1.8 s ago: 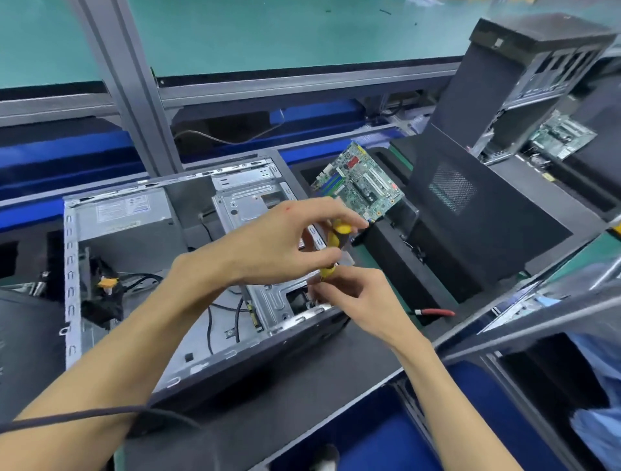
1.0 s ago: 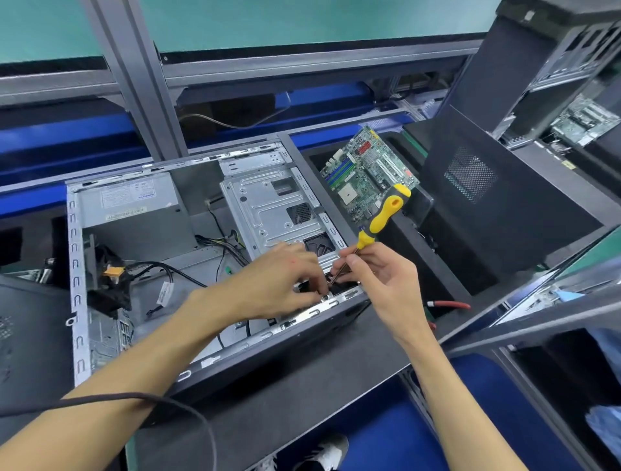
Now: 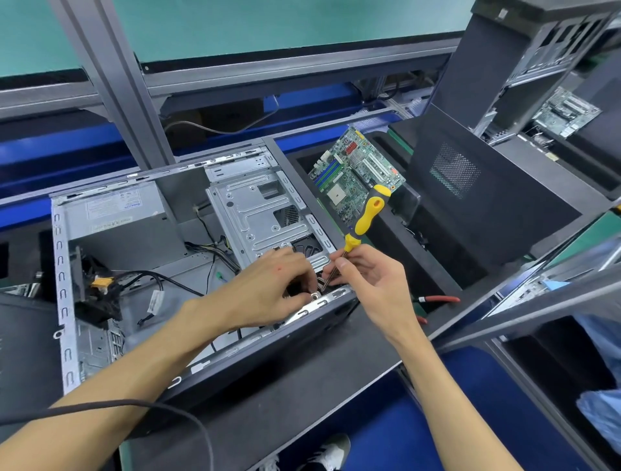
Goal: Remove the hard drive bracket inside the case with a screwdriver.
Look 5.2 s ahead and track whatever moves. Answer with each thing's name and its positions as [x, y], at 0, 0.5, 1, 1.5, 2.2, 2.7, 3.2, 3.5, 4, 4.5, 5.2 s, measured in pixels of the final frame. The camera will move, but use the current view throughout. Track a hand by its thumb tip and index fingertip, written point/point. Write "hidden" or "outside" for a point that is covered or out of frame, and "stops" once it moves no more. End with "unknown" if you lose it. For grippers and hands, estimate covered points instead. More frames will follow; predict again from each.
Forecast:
yellow and black screwdriver: [355, 238] [342, 244] [340, 249] [327, 254] [340, 261] [335, 256] [343, 248] [339, 258] [328, 257] stops
left hand: [314, 293]/[317, 285] [269, 273]/[274, 284] [279, 278]/[287, 279] stops
right hand: [338, 260]/[331, 257] [327, 265]/[320, 262] [328, 270]/[320, 271] [314, 276]/[309, 267] [311, 251]/[316, 261] [304, 258]/[339, 243] [352, 223]/[342, 236] [359, 206]/[328, 234] [336, 199]/[327, 222] [354, 194]/[322, 217] [356, 200]/[329, 224]

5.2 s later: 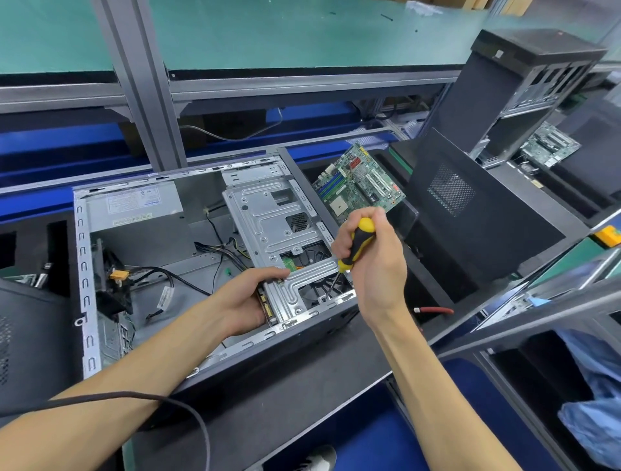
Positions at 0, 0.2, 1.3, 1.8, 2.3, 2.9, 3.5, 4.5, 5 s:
left hand: [292, 280]/[298, 279] [292, 280]/[299, 280] [293, 280]/[297, 281] [292, 280]/[299, 278] [293, 281]/[300, 281] [260, 263]/[269, 277] [268, 304]/[274, 293] stops
right hand: [373, 210]/[351, 230] [374, 212]/[351, 231] [385, 221]/[361, 242] [372, 221]/[362, 234] [356, 223]/[351, 229] [373, 218]/[343, 221] [363, 217]/[337, 225] [350, 226]/[346, 236] [361, 221]/[330, 229]

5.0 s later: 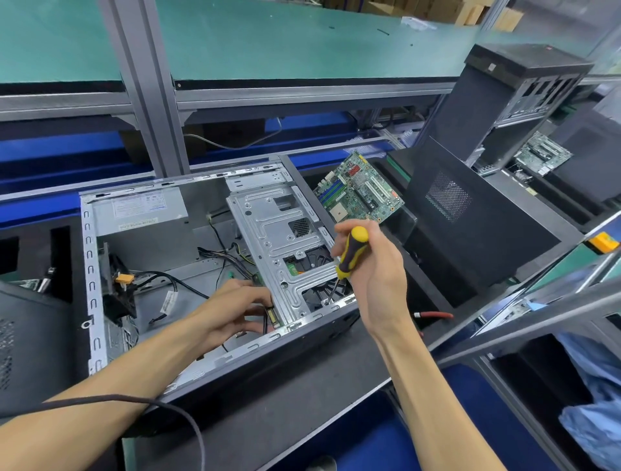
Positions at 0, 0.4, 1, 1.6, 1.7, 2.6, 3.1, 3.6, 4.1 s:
yellow and black screwdriver: [345, 267] [350, 267] [357, 268] [370, 265] [370, 266] [361, 271] [352, 270] [355, 267] [350, 261]
left hand: [274, 306]/[281, 299] [313, 284]/[314, 278] [328, 301]/[327, 300] [328, 297]/[328, 296] [328, 296]/[328, 293] [275, 314]/[273, 322] stops
right hand: [364, 224]/[335, 232] [368, 216]/[349, 243] [388, 209]/[360, 242] [406, 209]/[382, 246] [405, 210]/[383, 248] [387, 213]/[370, 258] [368, 216]/[352, 254] [373, 220]/[354, 241] [372, 219]/[349, 233]

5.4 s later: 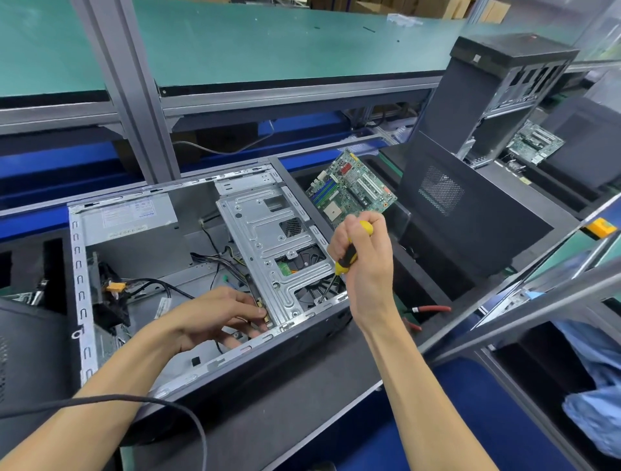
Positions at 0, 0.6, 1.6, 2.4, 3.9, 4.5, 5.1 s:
yellow and black screwdriver: [344, 262] [343, 260] [344, 261] [344, 256] [350, 256] [351, 254] [374, 210]
left hand: [266, 314]/[266, 322] [267, 313]/[265, 321] [267, 313]/[265, 320] [266, 314]/[266, 321] [266, 313]/[264, 320] [265, 310]/[247, 327] [337, 244]/[350, 271]
right hand: [350, 215]/[349, 231] [368, 211]/[335, 213] [372, 211]/[335, 229] [366, 215]/[341, 233] [379, 213]/[344, 236] [381, 212]/[347, 235] [419, 162]/[379, 188]

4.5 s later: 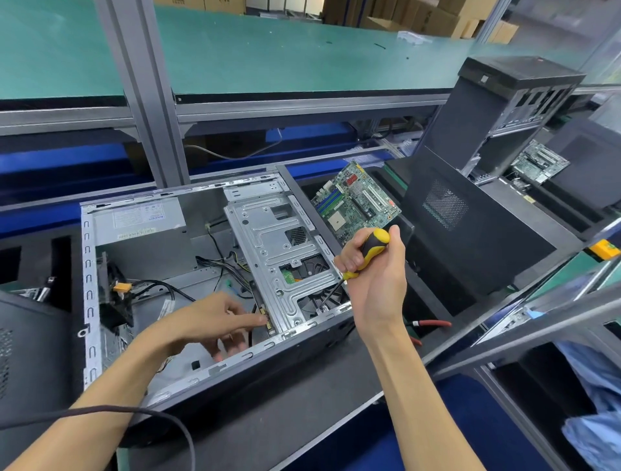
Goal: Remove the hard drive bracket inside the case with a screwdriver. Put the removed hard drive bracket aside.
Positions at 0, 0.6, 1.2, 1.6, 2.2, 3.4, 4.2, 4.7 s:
yellow and black screwdriver: [356, 267] [381, 224] [521, 271] [464, 304] [450, 289] [322, 255] [349, 253] [445, 275]
hard drive with green circuit board: [305, 272] [305, 272] [305, 272] [305, 272] [305, 272] [269, 305] [250, 241] [399, 226]
small silver screw: hidden [330, 277] [354, 317] [366, 337] stops
left hand: [268, 317]/[249, 334] [342, 256]/[354, 283] [419, 335]/[435, 348] [390, 314]/[393, 316] [381, 305]/[389, 303] [236, 292]/[245, 297] [217, 209]/[222, 217] [398, 206]/[384, 210]
right hand: [387, 226]/[353, 248] [427, 181]/[387, 205] [566, 243]/[538, 252] [484, 281]/[473, 288] [469, 264]/[461, 272] [313, 223]/[296, 242] [345, 212]/[338, 234] [447, 245]/[438, 257]

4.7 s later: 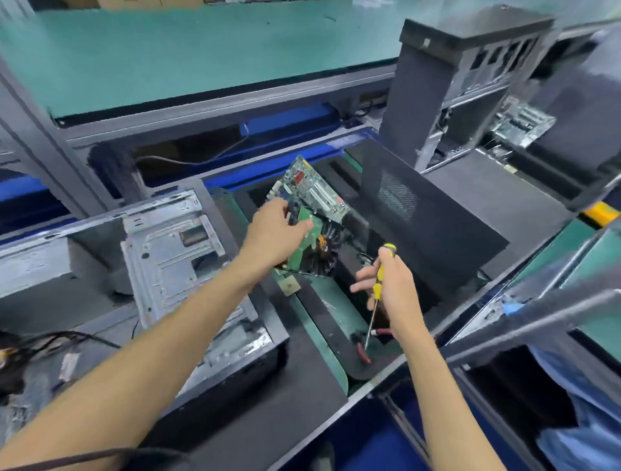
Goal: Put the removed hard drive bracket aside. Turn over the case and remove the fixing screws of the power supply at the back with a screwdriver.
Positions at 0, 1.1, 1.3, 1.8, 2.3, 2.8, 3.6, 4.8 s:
yellow and black screwdriver: [378, 289] [438, 285] [434, 281] [369, 265] [301, 307] [305, 320] hidden hidden
hard drive with green circuit board: [312, 243] [398, 281] [404, 286] [399, 290] [393, 293] stops
open computer case: [112, 316] [112, 316] [112, 316] [112, 316] [112, 316] [112, 316] [112, 316] [141, 317]
left hand: [312, 218]/[296, 225] [401, 274]/[395, 275] [408, 274]/[402, 281] [349, 237]/[358, 243] [300, 262]/[310, 266] [284, 252]/[296, 257] [175, 250]/[188, 245] [2, 407]/[1, 373]
right hand: [380, 253]/[371, 268] [430, 265]/[428, 267] [426, 258]/[418, 263] [364, 242]/[360, 250] [293, 306]/[300, 298] [301, 295]/[312, 312] [203, 242]/[203, 243] [179, 302]/[168, 253]

